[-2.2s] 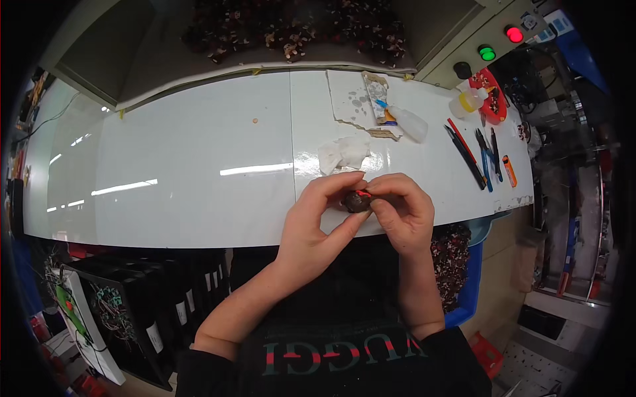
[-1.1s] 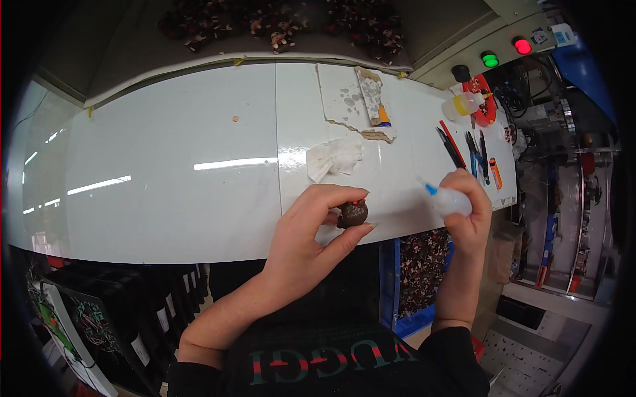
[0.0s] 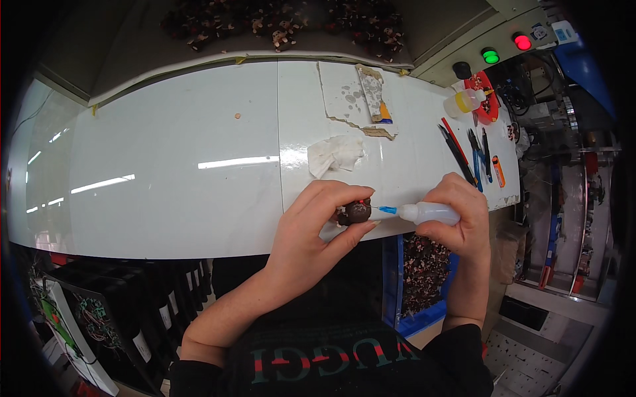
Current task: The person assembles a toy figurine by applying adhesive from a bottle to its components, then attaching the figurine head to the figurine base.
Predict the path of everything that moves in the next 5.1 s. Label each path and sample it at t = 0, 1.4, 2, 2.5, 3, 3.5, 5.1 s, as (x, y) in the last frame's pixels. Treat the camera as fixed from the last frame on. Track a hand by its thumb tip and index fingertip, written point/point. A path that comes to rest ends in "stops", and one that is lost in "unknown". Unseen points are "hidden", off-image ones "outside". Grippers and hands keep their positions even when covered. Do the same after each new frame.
small brown monkey figurine with red bow: (355, 211) (390, 223) (405, 229) (412, 237) (432, 233) (456, 229) outside
clear glue bottle with blue nozzle: (429, 212) (414, 134) stops
crumpled white tissue: (336, 156) (336, 156) (376, 200) (401, 179) (387, 177) stops
left hand: (365, 226)/(367, 194) (400, 237)/(397, 211) (414, 239)/(408, 214) (420, 249)/(418, 225) (438, 244)/(438, 221) (457, 240)/(459, 218) outside
right hand: (410, 235)/(427, 204) (439, 185)/(437, 172) (443, 218)/(448, 200) (459, 209)/(454, 199) (454, 224)/(454, 217) (475, 221)/(473, 216) (418, 256)/(416, 249)

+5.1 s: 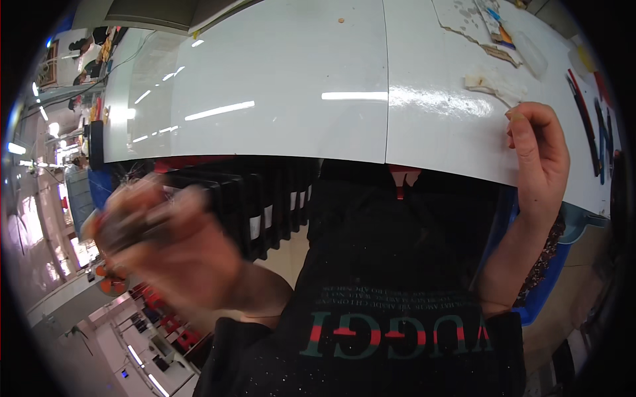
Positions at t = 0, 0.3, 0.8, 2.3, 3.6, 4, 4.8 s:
small brown monkey figurine with red bow: (134, 228) (106, 217) hidden hidden outside outside hidden
left hand: (140, 287)/(97, 215) (97, 254)/(71, 199) unknown
right hand: (510, 122)/(507, 115) (514, 112)/(513, 106) (258, 266)/(282, 260) (260, 286)/(258, 285) (250, 288)/(259, 288) (248, 284)/(265, 279) (261, 279)/(263, 252)

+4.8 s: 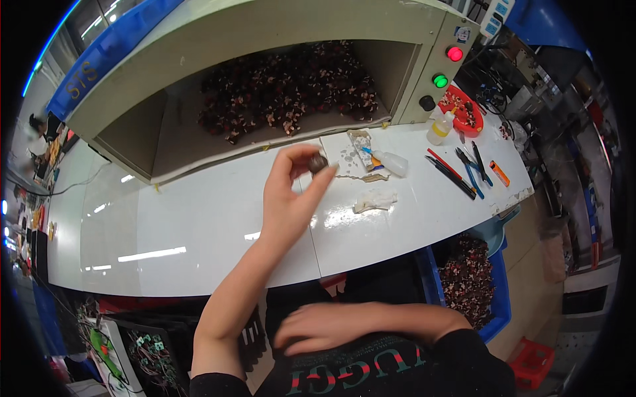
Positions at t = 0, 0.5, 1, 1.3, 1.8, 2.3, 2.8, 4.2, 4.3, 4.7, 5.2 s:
small brown monkey figurine with red bow: (317, 164) (358, 232) (358, 224) (357, 221) (359, 219) (361, 222) hidden hidden hidden hidden hidden
left hand: (332, 173)/(317, 151) (374, 242)/(357, 218) (364, 235)/(353, 205) (362, 238)/(348, 204) (353, 236)/(347, 202) (354, 240)/(343, 202) outside/(190, 262) (244, 81)/(244, 69) (240, 85)/(239, 72) (222, 99)/(222, 86) (345, 220)/(349, 211)
right hand: (292, 354)/(284, 346) (362, 251)/(372, 229) (358, 244)/(372, 221) (358, 242)/(370, 219) (362, 237)/(371, 216) (368, 237)/(373, 220) (485, 254)/(492, 241) (382, 219)/(384, 211) (380, 217)/(383, 212) (382, 224)/(382, 217) (372, 233)/(377, 204)

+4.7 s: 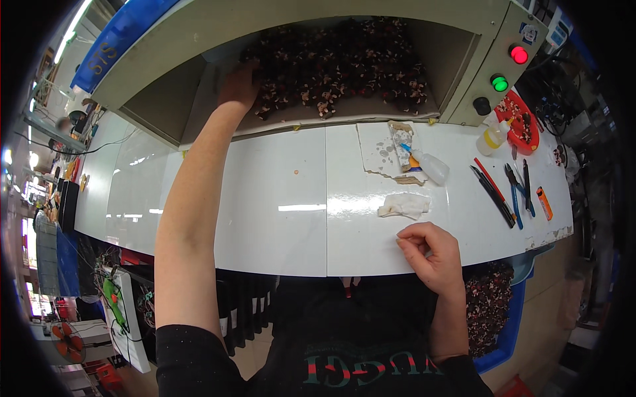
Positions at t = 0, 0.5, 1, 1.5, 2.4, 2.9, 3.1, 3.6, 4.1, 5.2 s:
small brown monkey figurine with red bow: hidden (370, 234) (385, 233) (381, 238) (380, 237) (373, 243) (369, 243) (365, 243) (357, 232) (362, 235)
left hand: (256, 77)/(257, 64) (359, 232)/(369, 221) (370, 237)/(381, 210) (369, 244)/(378, 213) (364, 245)/(376, 213) (366, 249)/(381, 218) (364, 247)/(379, 215) (362, 245)/(379, 216) (344, 228)/(361, 204) (349, 233)/(366, 215)
right hand: (402, 244)/(404, 236) (387, 252)/(400, 222) (376, 250)/(394, 232) (371, 256)/(388, 239) (371, 255)/(390, 238) (379, 246)/(387, 231) (380, 244)/(378, 231) (381, 242)/(374, 229) (367, 253)/(372, 229) (368, 248)/(374, 238)

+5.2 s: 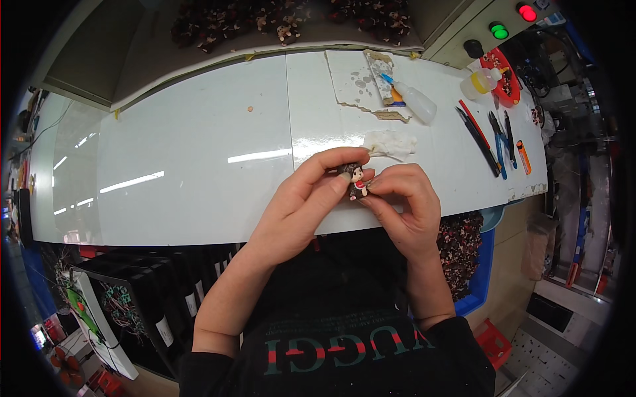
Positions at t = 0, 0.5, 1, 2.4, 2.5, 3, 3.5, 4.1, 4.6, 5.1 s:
clear glue bottle with blue nozzle: (417, 103) (417, 103) (420, 102) (437, 206) (434, 207) (405, 111) stops
small brown monkey figurine with red bow: (356, 182) (369, 177) (366, 186) (359, 191) (356, 190) (357, 193) (367, 195) (384, 196) stops
left hand: (340, 179)/(359, 153) (362, 174)/(371, 148) (381, 210)/(371, 158) (366, 218)/(362, 166) (365, 217)/(361, 166) (373, 214)/(366, 170) (379, 216)/(374, 172) (392, 216)/(390, 174) stops
right hand: (363, 198)/(374, 184) (377, 197)/(389, 181) (444, 99)/(448, 89) (409, 226)/(431, 192) (407, 229)/(432, 194) (415, 109)/(412, 99) (383, 225)/(387, 152) (379, 242)/(378, 164) unknown

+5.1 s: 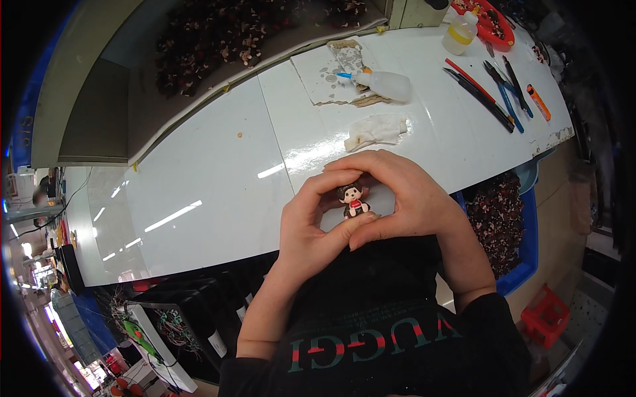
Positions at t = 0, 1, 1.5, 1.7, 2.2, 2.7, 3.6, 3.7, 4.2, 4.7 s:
small brown monkey figurine with red bow: (353, 199) (316, 264) (325, 281) (319, 287) (319, 293) (329, 300) (320, 178) (318, 173) (318, 163) (317, 161)
left hand: (368, 218)/(351, 175) (337, 284)/(319, 241) (343, 298)/(328, 263) (336, 302)/(322, 270) (337, 309)/(322, 277) (350, 317)/(333, 278) (337, 200)/(323, 150) (333, 195)/(321, 144) (313, 182)/(316, 133) (316, 179)/(302, 127)

